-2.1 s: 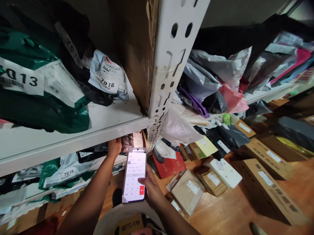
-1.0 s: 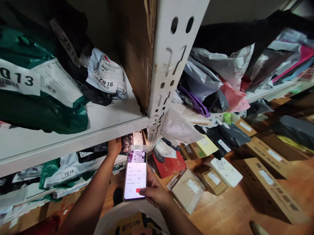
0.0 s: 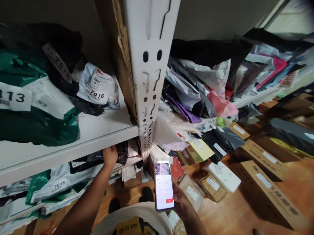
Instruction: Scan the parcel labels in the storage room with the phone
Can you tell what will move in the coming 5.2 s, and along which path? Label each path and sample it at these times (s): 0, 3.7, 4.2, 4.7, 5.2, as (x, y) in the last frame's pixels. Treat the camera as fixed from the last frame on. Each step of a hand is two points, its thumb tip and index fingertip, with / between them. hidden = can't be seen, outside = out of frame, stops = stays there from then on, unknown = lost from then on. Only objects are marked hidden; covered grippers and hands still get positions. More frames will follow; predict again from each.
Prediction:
smartphone: (164, 185) (160, 173) (160, 173) (160, 173) hidden
dark purple plastic parcel: (127, 150) (130, 156) stops
small light grey plastic parcel: hidden (153, 179) (144, 175) (141, 173) (141, 167)
small black plastic parcel: hidden (137, 155) (137, 156) (140, 162) (142, 170)
left hand: (114, 141)/(114, 140) (139, 167)/(146, 162) (139, 164)/(141, 158) unknown
right hand: (172, 198)/(163, 173) (151, 185)/(152, 180) (146, 181)/(146, 177) (138, 160)/(140, 159) (146, 174)/(149, 172)

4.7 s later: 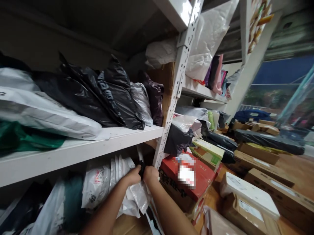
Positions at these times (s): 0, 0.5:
small light grey plastic parcel: (149, 199) (146, 185)
small black plastic parcel: (149, 159) (162, 161)
right hand: (140, 170)/(143, 169) (168, 170)/(170, 171)

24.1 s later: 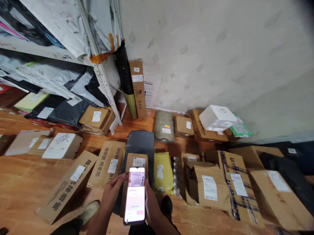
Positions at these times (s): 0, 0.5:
left hand: (125, 174)/(127, 175) (132, 170)/(131, 179)

